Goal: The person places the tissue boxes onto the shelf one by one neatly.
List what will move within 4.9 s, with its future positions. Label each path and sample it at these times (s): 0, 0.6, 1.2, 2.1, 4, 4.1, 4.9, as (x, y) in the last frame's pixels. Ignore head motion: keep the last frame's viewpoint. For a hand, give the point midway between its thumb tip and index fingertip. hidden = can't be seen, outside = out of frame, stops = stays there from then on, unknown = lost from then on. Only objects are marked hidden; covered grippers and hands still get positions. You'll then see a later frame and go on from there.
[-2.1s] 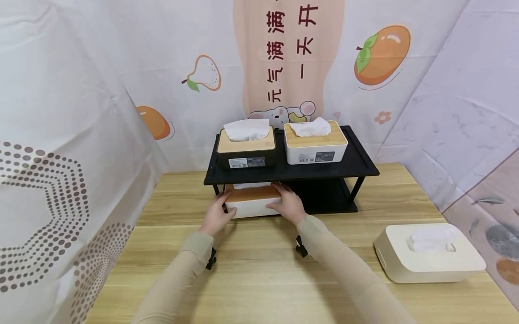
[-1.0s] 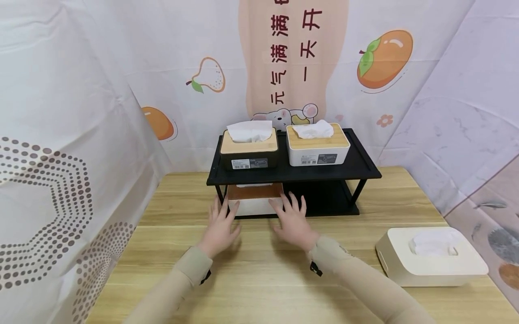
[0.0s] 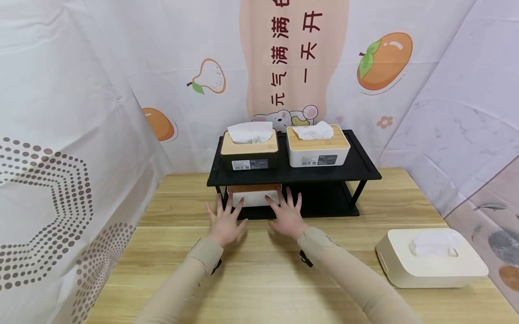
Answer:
cream rounded tissue box: (431, 258) (431, 258) (431, 258) (431, 258) hidden (422, 255) (378, 246)
left hand: (243, 211) (250, 215) (265, 222) (293, 222) (364, 226) (368, 229) (360, 243)
right hand: (265, 211) (274, 212) (291, 212) (345, 209) unknown

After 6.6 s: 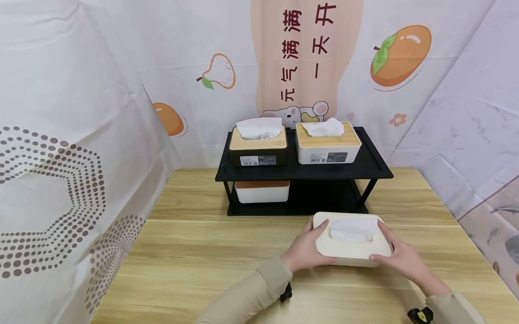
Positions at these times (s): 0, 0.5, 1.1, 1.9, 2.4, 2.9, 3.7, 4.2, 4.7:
cream rounded tissue box: (350, 238) (341, 221) (333, 216) (331, 208) (329, 201) (329, 199) (330, 199) (329, 194) (328, 190)
left hand: (333, 241) (321, 226) (315, 220) (313, 212) (309, 205) (307, 202) (318, 228) (318, 220) unknown
right hand: (375, 239) (363, 227) (355, 221) (352, 212) (353, 207) (353, 205) (345, 225) (343, 220) (341, 215)

